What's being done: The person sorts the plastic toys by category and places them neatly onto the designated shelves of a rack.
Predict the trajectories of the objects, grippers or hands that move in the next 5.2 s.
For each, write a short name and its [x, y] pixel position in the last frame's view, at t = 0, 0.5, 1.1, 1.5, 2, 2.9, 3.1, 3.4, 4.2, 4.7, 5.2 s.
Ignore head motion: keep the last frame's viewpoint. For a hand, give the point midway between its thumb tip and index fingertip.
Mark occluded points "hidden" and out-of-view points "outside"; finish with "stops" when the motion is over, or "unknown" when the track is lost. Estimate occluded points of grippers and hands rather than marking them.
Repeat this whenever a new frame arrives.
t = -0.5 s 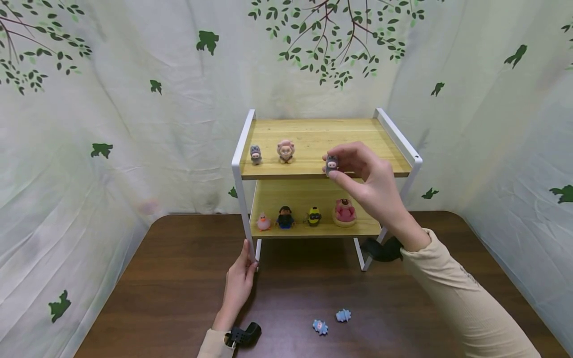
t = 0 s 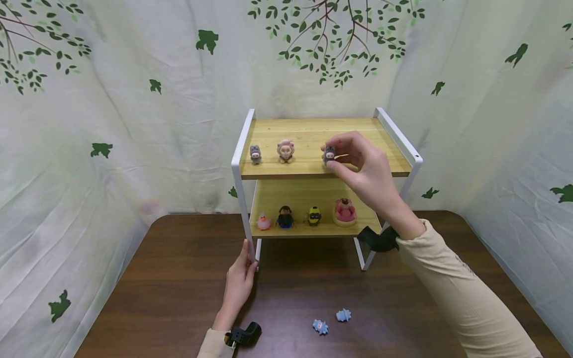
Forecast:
small gray animal figurine: [329, 155] [323, 149] [319, 147] [316, 148] stops
right hand: [318, 155] [312, 148] [307, 147] [304, 149] [304, 150] [319, 150] [325, 154] [330, 159] [331, 188] [325, 203] [321, 217]

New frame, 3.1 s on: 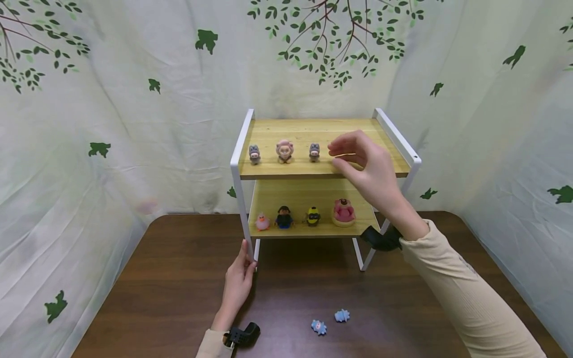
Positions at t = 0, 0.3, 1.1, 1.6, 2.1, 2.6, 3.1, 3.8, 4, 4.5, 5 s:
right hand: [324, 154] [329, 160] [330, 188] [324, 204] [320, 218] [315, 237] [315, 251] [314, 269] [312, 275] [312, 281] [314, 294]

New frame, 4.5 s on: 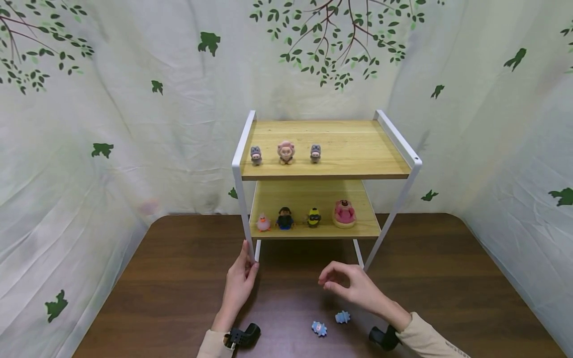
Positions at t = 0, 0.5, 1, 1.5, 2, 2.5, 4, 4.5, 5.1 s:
small light blue figurine: [319, 329] [319, 329] [319, 329] [318, 327] [318, 328] [320, 317] [327, 279] [329, 271] [335, 258]
right hand: [313, 282] [314, 294] [311, 314] [306, 325] [306, 330] [307, 317] [316, 280] [318, 270] [324, 257]

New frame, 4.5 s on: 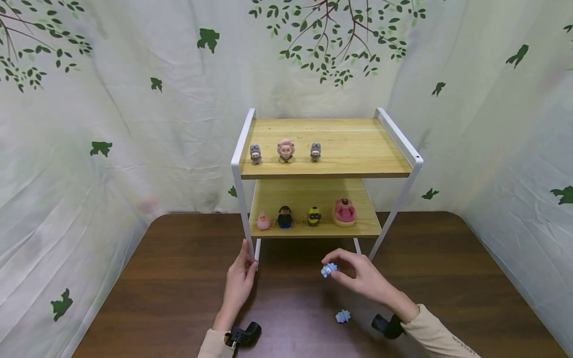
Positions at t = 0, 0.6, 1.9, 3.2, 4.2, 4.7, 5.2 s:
small light blue figurine: [329, 270] [334, 257] [345, 235] [351, 212] [357, 181] [355, 167] [350, 157]
right hand: [318, 268] [324, 256] [335, 233] [341, 211] [347, 176] [346, 163] [342, 154]

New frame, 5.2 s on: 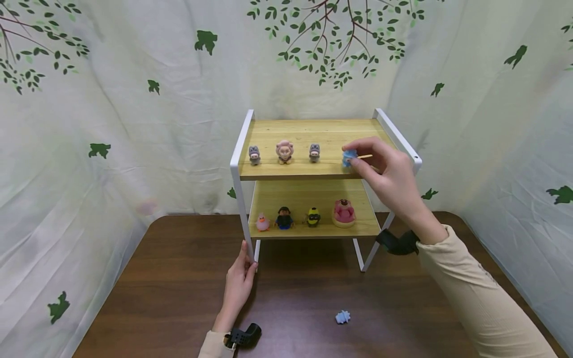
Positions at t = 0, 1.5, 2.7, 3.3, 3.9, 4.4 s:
right hand: [341, 155] [335, 151] [357, 157] [361, 175] [352, 204] [342, 223]

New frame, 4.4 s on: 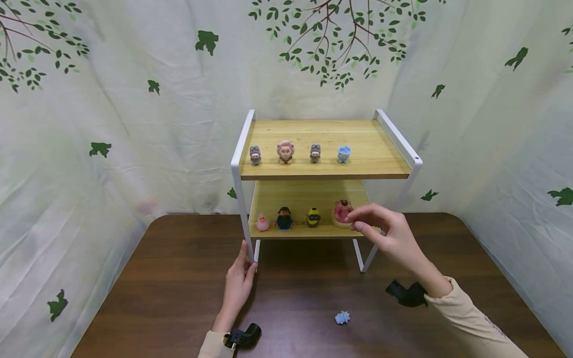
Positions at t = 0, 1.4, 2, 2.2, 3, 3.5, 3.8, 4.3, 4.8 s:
small light blue figurine: [342, 318] [342, 318] [342, 318] [342, 318] [342, 318] [343, 317] [343, 317] [340, 306] [339, 290]
right hand: [343, 223] [333, 261] [330, 281] [329, 288] [330, 313] [331, 321] [331, 320] [327, 306] [328, 290]

